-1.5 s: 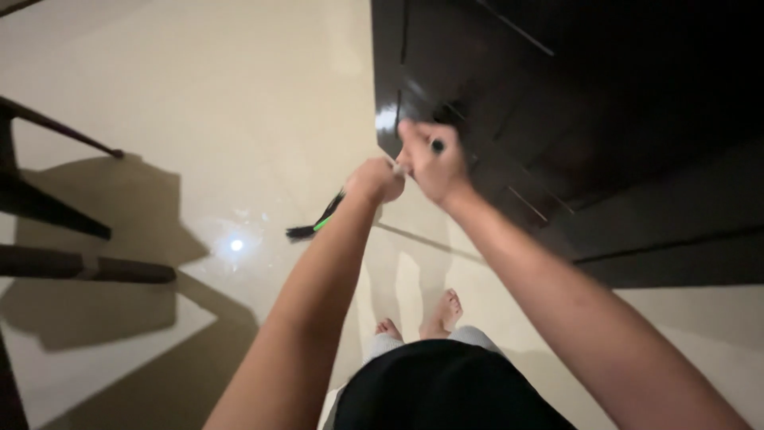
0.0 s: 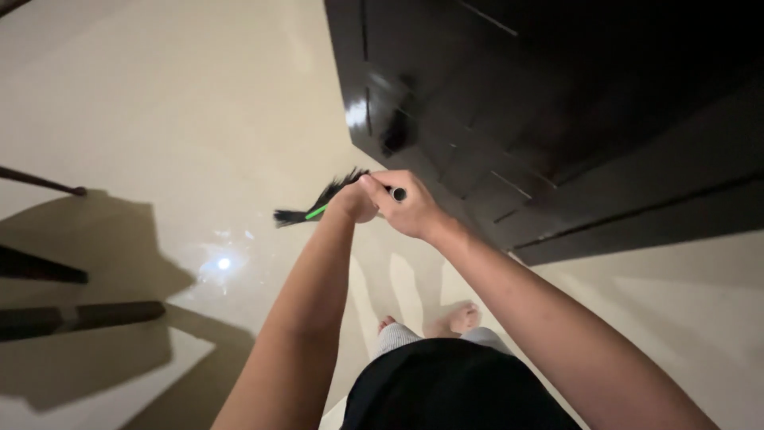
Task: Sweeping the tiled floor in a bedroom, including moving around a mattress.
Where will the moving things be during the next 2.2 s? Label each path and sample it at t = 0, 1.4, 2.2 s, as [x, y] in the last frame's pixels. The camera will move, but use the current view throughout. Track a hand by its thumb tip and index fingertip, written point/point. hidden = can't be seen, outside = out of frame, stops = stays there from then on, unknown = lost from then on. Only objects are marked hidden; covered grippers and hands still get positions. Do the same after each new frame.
broom with green head and black bristles: [340, 199] [589, 345] [444, 324]
left hand: [378, 200]/[386, 194] [601, 302]/[559, 281] [439, 308]/[416, 300]
right hand: [366, 178]/[369, 191] [631, 255]/[644, 283] [451, 323]/[476, 347]

